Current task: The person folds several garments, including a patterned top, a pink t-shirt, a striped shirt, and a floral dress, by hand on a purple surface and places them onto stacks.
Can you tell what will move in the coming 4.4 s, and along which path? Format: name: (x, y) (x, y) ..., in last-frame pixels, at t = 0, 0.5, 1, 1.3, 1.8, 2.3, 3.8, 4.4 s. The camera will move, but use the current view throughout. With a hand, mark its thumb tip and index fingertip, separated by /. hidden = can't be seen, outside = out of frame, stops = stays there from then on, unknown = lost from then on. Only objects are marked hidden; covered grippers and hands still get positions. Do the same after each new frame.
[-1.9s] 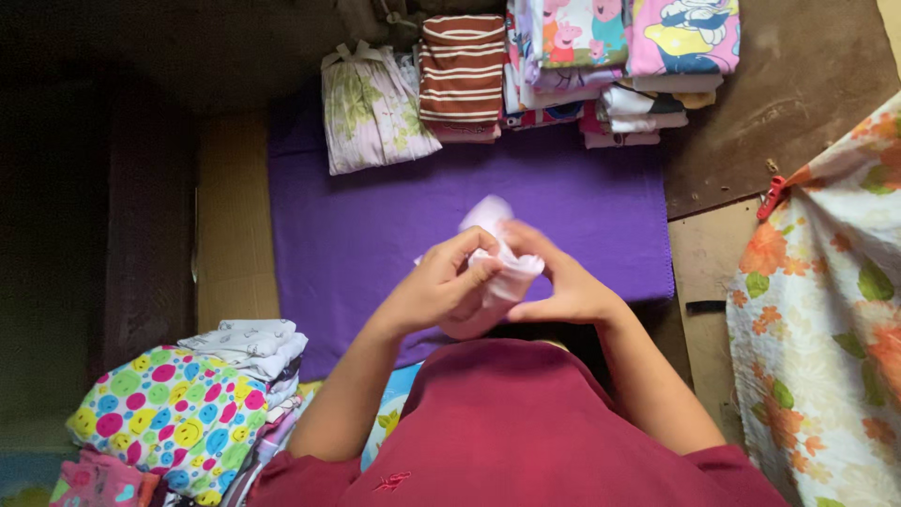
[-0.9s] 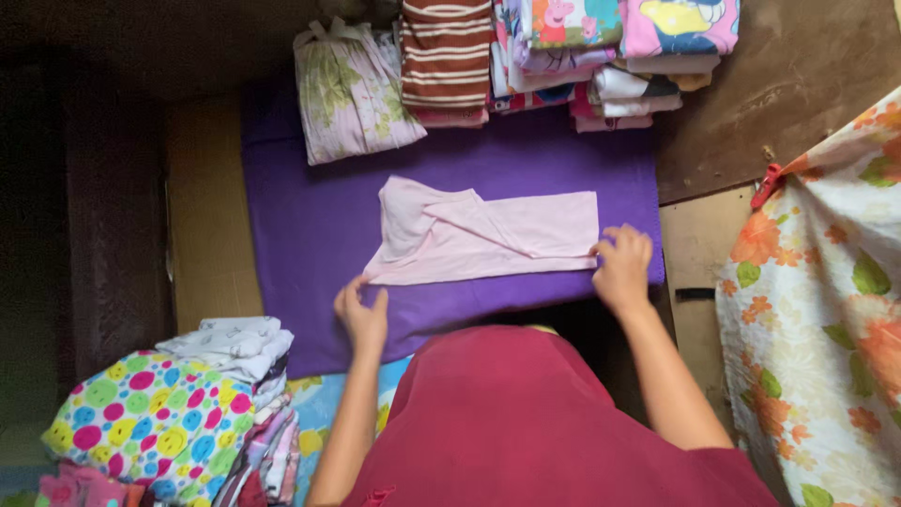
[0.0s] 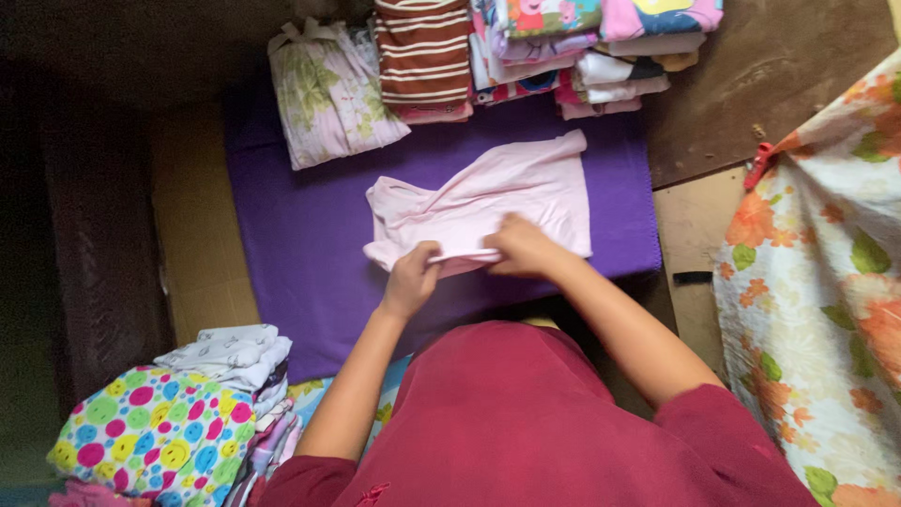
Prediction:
light pink dinosaur tank top: (486, 204) (513, 269) (474, 229) (471, 229) (468, 156) (473, 219) (477, 245) (466, 252)
left hand: (438, 262)/(437, 251) (351, 315)/(357, 313) (345, 225)/(351, 221) (350, 214)/(354, 220) (286, 205)/(272, 191) (344, 297)/(340, 288) (418, 269)/(423, 256) (326, 253)/(325, 250)
right hand: (494, 269)/(490, 250) (679, 317)/(677, 300) (576, 170)/(575, 179) (559, 187)/(566, 197) (640, 160)/(652, 153) (586, 262)/(599, 259) (586, 242)/(577, 237) (510, 245)/(513, 209)

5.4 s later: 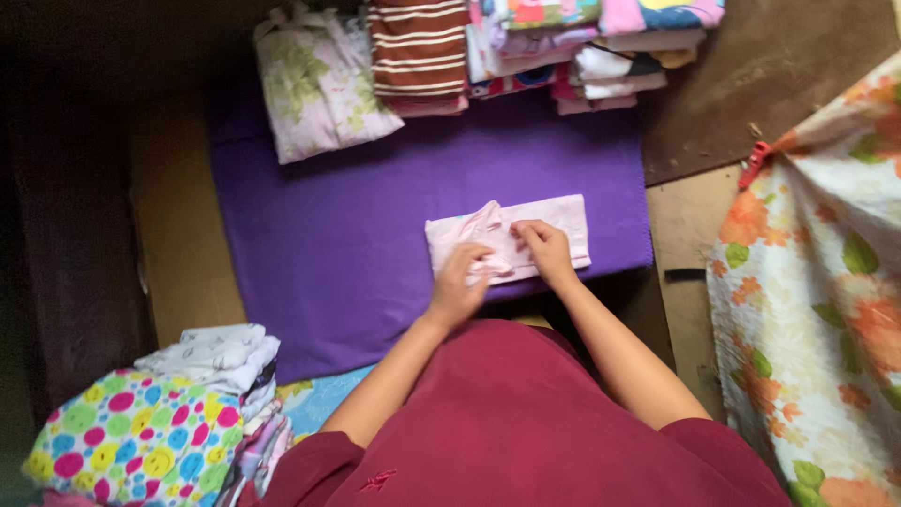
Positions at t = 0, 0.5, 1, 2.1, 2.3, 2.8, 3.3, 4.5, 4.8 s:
light pink dinosaur tank top: (507, 242) (518, 240) (532, 233) (545, 244) (540, 244) (396, 134) (340, 57) (294, 81) (294, 81)
colorful smiley polka-dot dress: (138, 439) (138, 439) (138, 439) (138, 439) (138, 439) (138, 439) (138, 439) (378, 207) (430, 232)
left hand: (486, 273)/(489, 251) (484, 274)/(475, 234) (461, 252)/(455, 245) (455, 287)/(454, 278) (429, 292)/(428, 281) (289, 333)/(281, 321) (94, 451)/(84, 444) (168, 310)/(200, 278) (342, 260)/(373, 240)
right hand: (521, 229)/(512, 229) (511, 232)/(517, 216) (497, 272)/(501, 226) (565, 264)/(566, 257) (549, 263)/(548, 262) (420, 147)/(419, 123) (359, 49)/(366, 27) (355, 288)/(340, 222) (463, 218)/(461, 194)

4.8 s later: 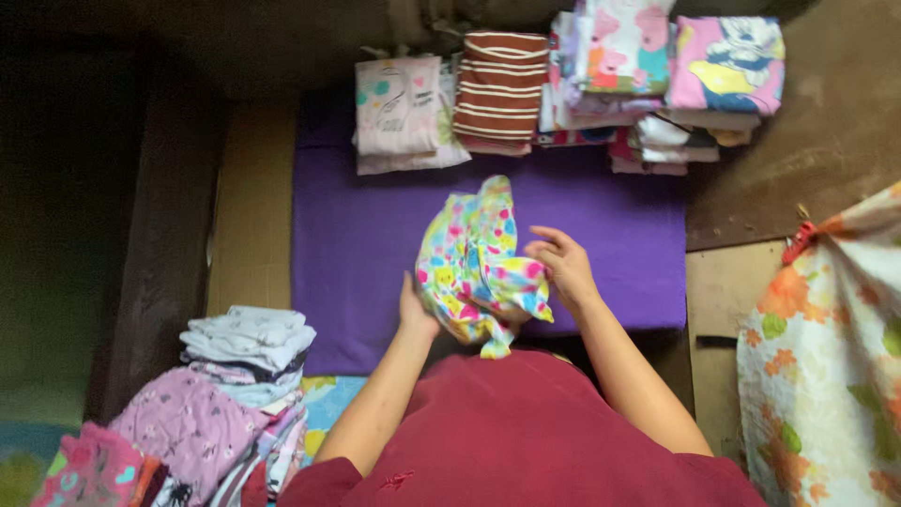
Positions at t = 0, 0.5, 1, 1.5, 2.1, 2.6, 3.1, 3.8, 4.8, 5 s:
colorful smiley polka-dot dress: (479, 265) (476, 268) (553, 289) (574, 270) (604, 234) (639, 244) (651, 185) (684, 215) (517, 246) (516, 244)
left hand: (409, 271)/(440, 258) (457, 270)/(460, 257) (544, 302)/(560, 255) (625, 305)/(665, 276) (461, 215)/(463, 203) (593, 315)/(595, 279) (572, 118)/(580, 112) (659, 85)/(667, 73) (449, 342)/(477, 309) (451, 315)/(455, 315)
right hand: (534, 253)/(534, 231) (513, 278)/(519, 259) (603, 314)/(585, 303) (653, 326)/(674, 231) (796, 235)/(807, 210) (810, 258)/(812, 227) outside outside (474, 331)/(466, 311) (477, 324)/(477, 303)

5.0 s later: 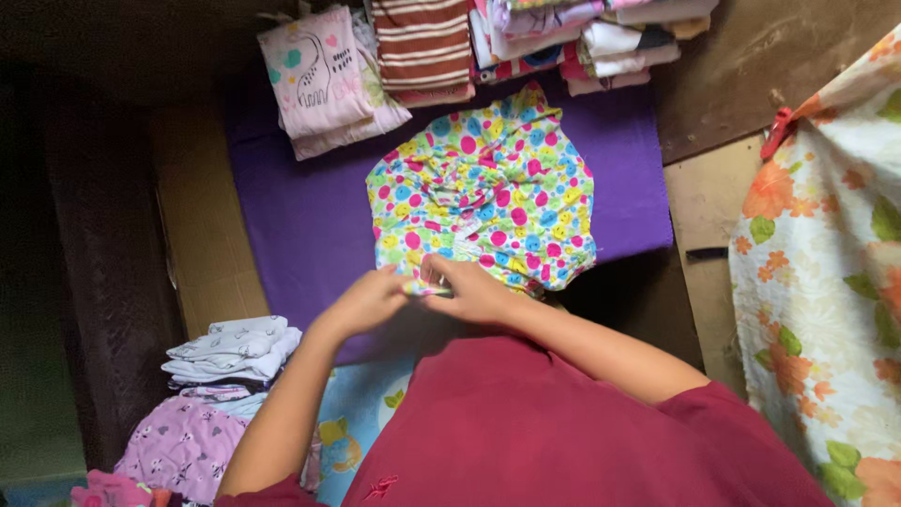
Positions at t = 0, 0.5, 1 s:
left hand: (406, 297)/(412, 295) (376, 295)/(380, 301) (377, 253)/(366, 254)
right hand: (428, 304)/(426, 282) (574, 315)/(586, 302) (560, 227)/(584, 212)

